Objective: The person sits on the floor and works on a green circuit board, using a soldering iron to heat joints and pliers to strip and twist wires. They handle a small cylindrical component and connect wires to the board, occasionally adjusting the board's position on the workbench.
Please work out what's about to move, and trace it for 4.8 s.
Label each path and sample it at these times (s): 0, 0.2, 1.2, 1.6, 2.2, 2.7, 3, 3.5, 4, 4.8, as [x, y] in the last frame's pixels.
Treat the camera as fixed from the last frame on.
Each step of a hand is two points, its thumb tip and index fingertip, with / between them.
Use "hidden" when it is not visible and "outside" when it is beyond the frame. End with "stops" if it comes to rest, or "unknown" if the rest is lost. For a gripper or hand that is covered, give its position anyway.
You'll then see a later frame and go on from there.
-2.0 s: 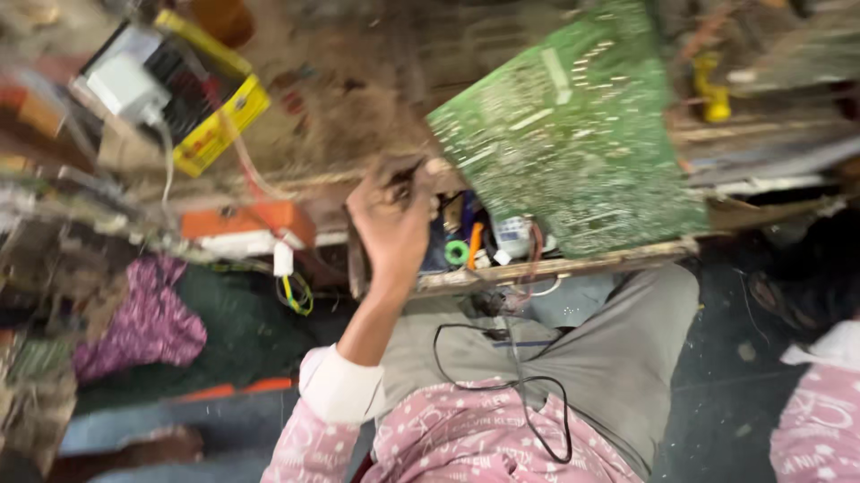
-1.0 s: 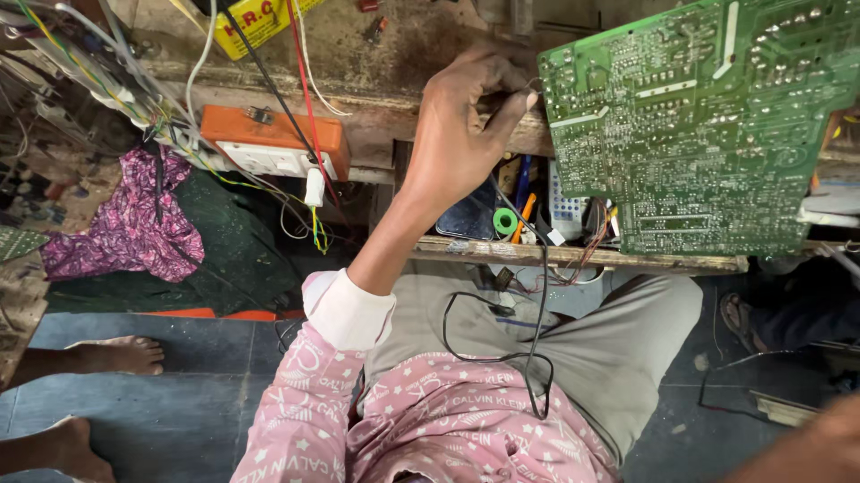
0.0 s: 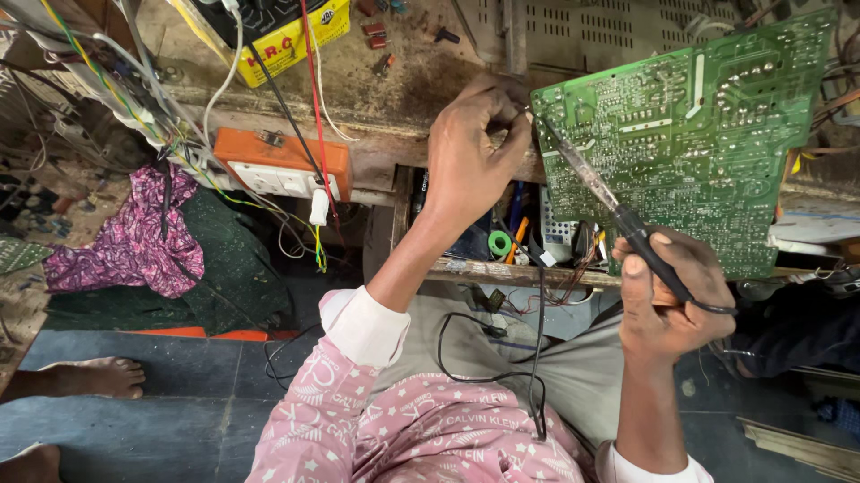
black-handled soldering iron: [626, 220] [625, 217] [644, 201] [639, 205] [664, 216] [673, 223] [674, 219] [667, 220] [660, 216] [656, 206]
left hand: [520, 124]/[504, 130] [520, 125]/[503, 131] [520, 126]/[500, 129] [519, 126]/[502, 128] [513, 122]/[503, 123] [527, 113]/[524, 103] [535, 108]/[527, 103] [521, 112]/[517, 102] [516, 111]/[513, 112] [532, 107]/[525, 104]
right hand: [636, 255]/[651, 242] [635, 253]/[651, 239] [654, 231]/[678, 207] [647, 234]/[668, 219] [680, 250]/[702, 235] [686, 256]/[708, 241] [684, 251]/[705, 235] [676, 251]/[696, 235] [674, 249]/[691, 232] [663, 235]/[681, 222]

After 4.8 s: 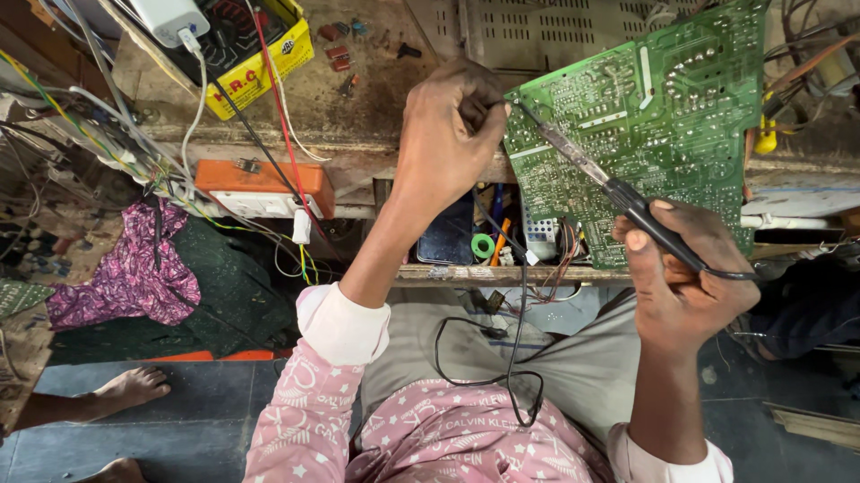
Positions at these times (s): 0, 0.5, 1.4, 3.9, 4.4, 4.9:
left hand: [497, 111]/[489, 108] [498, 110]/[488, 111] [499, 110]/[493, 106] [483, 110]/[470, 107] [487, 110]/[473, 104] [498, 111]/[473, 85]

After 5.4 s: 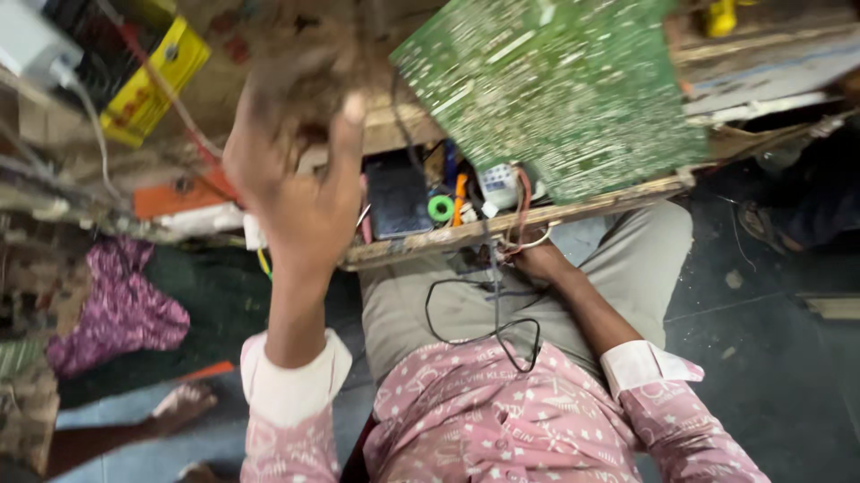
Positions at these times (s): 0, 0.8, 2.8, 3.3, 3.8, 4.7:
left hand: [360, 106]/[329, 75] [670, 404]/[704, 358] [632, 383]/[639, 359] [600, 341]/[605, 329] [593, 353]/[599, 342] [654, 316]/[658, 295]
right hand: [501, 253]/[498, 243] [537, 222]/[536, 222] unknown

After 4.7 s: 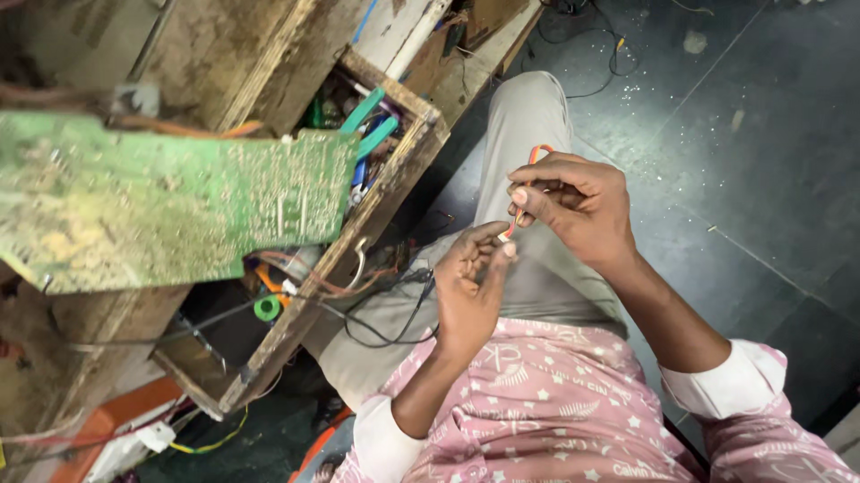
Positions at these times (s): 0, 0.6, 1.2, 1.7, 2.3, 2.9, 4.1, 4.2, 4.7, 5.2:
orange ribbon wire with white connectors: [536, 153] [445, 330] [338, 314] [268, 307] outside outside [397, 332] [401, 336] [434, 349] [439, 308]
green-handled wire stripper pliers: [368, 125] [368, 125] [368, 125] [368, 125] [368, 125] hidden hidden hidden [533, 231] [489, 232]
left hand: [512, 249]/[506, 223] [389, 343]/[401, 352] [181, 388]/[212, 369] [72, 404]/[92, 396] unknown
right hand: [520, 194]/[513, 176] [498, 309]/[500, 314] [489, 248]/[476, 237] [451, 273]/[443, 265] [272, 312]/[265, 293] [167, 247]/[168, 223] [378, 124]/[335, 104] [413, 114]/[382, 77] [502, 261]/[507, 234] [445, 292]/[459, 257]

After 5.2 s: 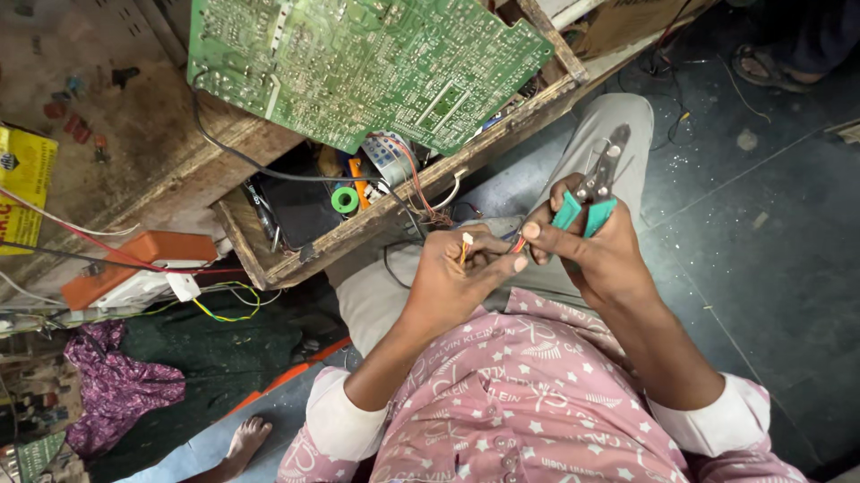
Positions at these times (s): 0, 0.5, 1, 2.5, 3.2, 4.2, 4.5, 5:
orange ribbon wire with white connectors: [516, 248] [471, 286] [469, 286] [473, 292] [478, 298] [461, 317] stops
green-handled wire stripper pliers: [594, 192] [568, 217] [529, 254] [503, 257] stops
left hand: [520, 264]/[516, 261] [495, 241]/[499, 238] [482, 227]/[483, 229] [473, 233]/[476, 237] [481, 238]/[483, 235] [479, 246]/[483, 252] stops
right hand: [531, 233]/[555, 207] [543, 225]/[533, 225] [520, 269]/[515, 245] [491, 265]/[507, 265] [505, 271]/[500, 259] [499, 272]/[506, 273] stops

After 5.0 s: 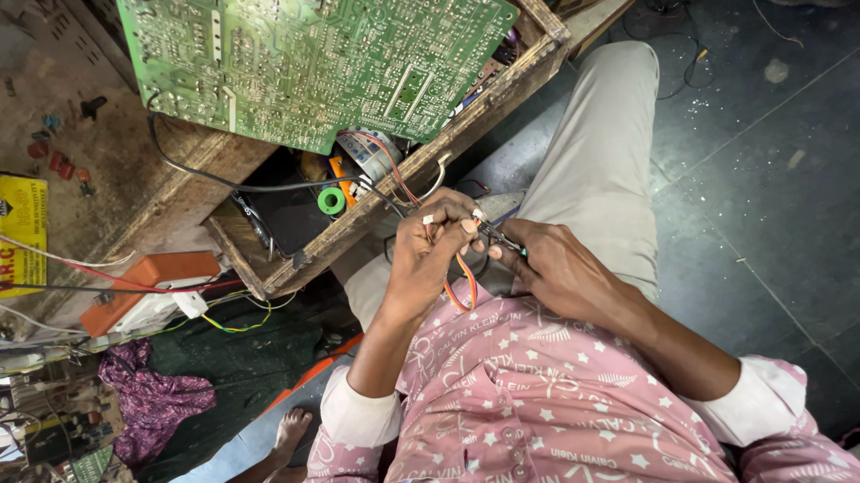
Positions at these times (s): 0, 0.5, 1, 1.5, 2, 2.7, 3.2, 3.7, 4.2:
orange ribbon wire with white connectors: [468, 305] [468, 305] [468, 307] [465, 238] [480, 263] [485, 231] [462, 196] [612, 180] [627, 202]
green-handled wire stripper pliers: [507, 241] [505, 242] [505, 242] [547, 207] [552, 204] [550, 201] [676, 156] [820, 127] [773, 197]
left hand: [471, 226]/[478, 231] [471, 226]/[478, 229] [471, 227]/[477, 231] [490, 230]/[488, 224] [473, 226]/[481, 223] [465, 220]/[471, 220] [221, 243]/[221, 235] [92, 357]/[130, 351] [505, 209]/[538, 182]
right hand: [493, 250]/[511, 250] [495, 251]/[509, 251] [494, 252]/[514, 249] [505, 226]/[503, 218] [503, 220]/[497, 218] [510, 218]/[503, 219] [644, 159]/[639, 158] [796, 122]/[790, 132] [769, 229]/[762, 220]

